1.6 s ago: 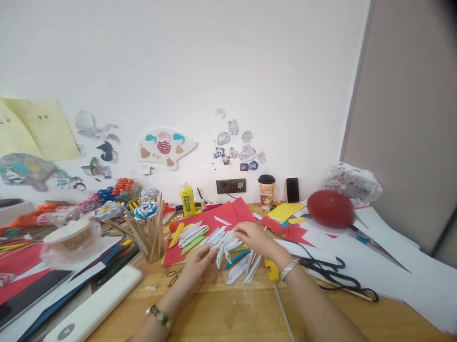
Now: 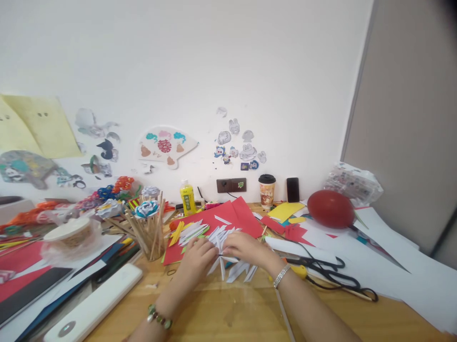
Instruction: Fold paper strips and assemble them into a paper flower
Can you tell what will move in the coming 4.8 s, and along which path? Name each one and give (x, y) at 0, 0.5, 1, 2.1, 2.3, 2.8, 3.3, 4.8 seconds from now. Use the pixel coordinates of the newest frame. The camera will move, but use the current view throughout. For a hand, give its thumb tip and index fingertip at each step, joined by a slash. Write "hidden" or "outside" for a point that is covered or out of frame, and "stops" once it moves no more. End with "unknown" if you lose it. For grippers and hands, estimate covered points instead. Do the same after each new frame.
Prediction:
bundle of folded white paper strips (paper flower): (220, 254) (222, 254) (217, 247) (217, 244) (219, 242) (220, 235) (214, 239) (216, 232)
left hand: (217, 254)/(219, 254) (220, 256)/(223, 258) (216, 252)/(218, 253) (212, 249)/(215, 255) (213, 245)/(211, 235) (220, 245)/(217, 250) (214, 246)/(213, 256) (206, 245)/(205, 253)
right hand: (222, 254)/(223, 255) (223, 255)/(225, 254) (221, 250)/(222, 251) (222, 248)/(222, 252) (223, 244)/(224, 243) (227, 241)/(223, 244) (219, 249)/(216, 246) (229, 225)/(228, 237)

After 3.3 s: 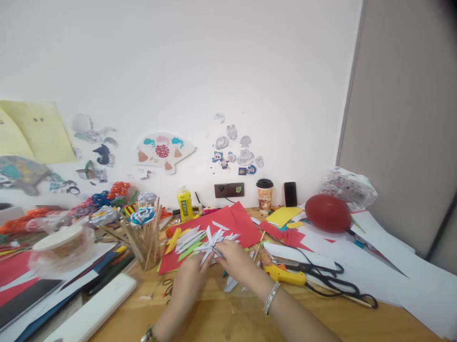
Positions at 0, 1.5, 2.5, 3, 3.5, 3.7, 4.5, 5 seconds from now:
bundle of folded white paper strips (paper flower): (212, 246) (214, 238) (210, 250) (217, 245) (216, 245) (216, 245) (189, 235) (208, 243)
left hand: (212, 253)/(211, 263) (203, 252)/(202, 261) (204, 252)/(203, 252) (208, 253)/(206, 262) (206, 253)/(205, 261) (207, 253)/(207, 256) (190, 245)/(194, 247) (198, 250)/(203, 245)
right hand: (217, 256)/(214, 253) (227, 231)/(227, 244) (219, 252)/(212, 247) (225, 249)/(228, 251) (221, 253)/(228, 255) (222, 252)/(227, 257) (227, 240)/(232, 250) (217, 247)/(220, 248)

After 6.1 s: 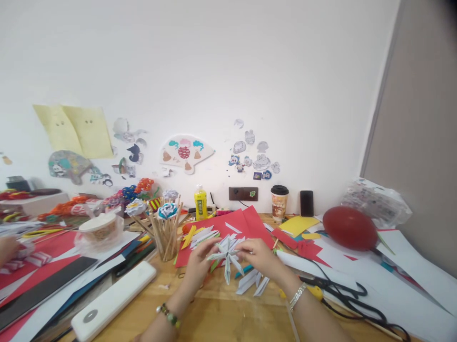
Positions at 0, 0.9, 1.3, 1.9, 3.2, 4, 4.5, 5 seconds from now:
bundle of folded white paper strips (paper flower): (228, 254) (228, 244) (228, 243) (227, 246) (230, 249) (228, 246) (228, 250) (231, 252)
left hand: (217, 248)/(220, 243) (221, 246)/(221, 247) (222, 246)/(221, 249) (223, 251)/(223, 259) (225, 251)/(219, 266) (221, 245)/(220, 259) (224, 249)/(224, 243) (223, 250)/(225, 248)

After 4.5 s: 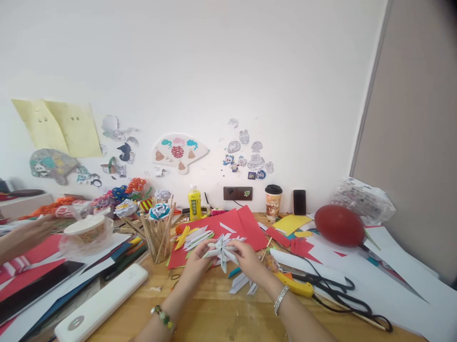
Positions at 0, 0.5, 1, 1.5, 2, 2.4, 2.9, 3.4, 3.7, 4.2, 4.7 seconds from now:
left hand: (217, 249)/(218, 243) (217, 250)/(219, 248) (218, 252)/(221, 251) (221, 254)/(222, 251) (218, 252)/(219, 251) (219, 254)/(220, 261) (220, 250)/(219, 264) (224, 254)/(226, 260) (224, 253)/(226, 258) (222, 254)/(225, 259) (222, 254)/(224, 261)
right hand: (227, 252)/(221, 249) (231, 249)/(225, 248) (231, 251)/(226, 252) (231, 250)/(224, 249) (229, 246)/(229, 240) (229, 252)/(225, 247) (230, 250)/(232, 254) unknown

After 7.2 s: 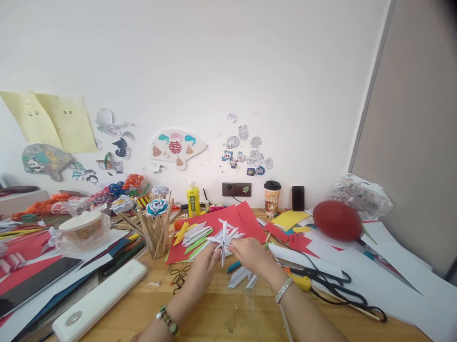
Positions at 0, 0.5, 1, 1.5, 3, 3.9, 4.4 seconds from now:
bundle of folded white paper strips (paper flower): (224, 243) (222, 247) (224, 248) (224, 248) (238, 267) (241, 278) (241, 277)
left hand: (219, 249)/(223, 256) (216, 244)/(219, 254) (223, 257)/(221, 260) (221, 259)/(219, 267) (232, 259)/(230, 265) (237, 277)/(237, 278) (240, 281)/(241, 282)
right hand: (228, 248)/(232, 252) (231, 248)/(232, 250) (231, 241)/(233, 248) (231, 235)/(234, 246) (248, 262)/(247, 263) (250, 271)/(250, 272) (248, 267)/(248, 272)

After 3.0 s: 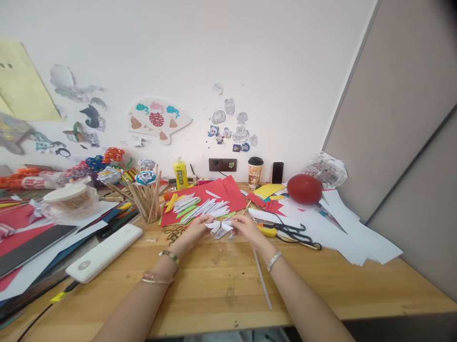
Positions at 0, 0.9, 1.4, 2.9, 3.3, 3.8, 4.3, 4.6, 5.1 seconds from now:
bundle of folded white paper strips (paper flower): (221, 226) (223, 233) (223, 233) (213, 232) (213, 230) (214, 225) (213, 219) stops
left hand: (216, 220)/(214, 225) (219, 232)/(220, 234) (222, 236)/(223, 237) (209, 231)/(209, 236) (209, 228)/(209, 227) (210, 225)/(210, 222) (207, 221)/(206, 226) (208, 221)/(207, 231) (194, 214)/(195, 209)
right hand: (229, 222)/(228, 223) (230, 228)/(231, 229) (229, 226)/(229, 229) (218, 223)/(221, 230) (218, 222)/(213, 225) (224, 217)/(218, 218) (221, 222)/(218, 222) (220, 220)/(218, 218) (221, 219)/(218, 228)

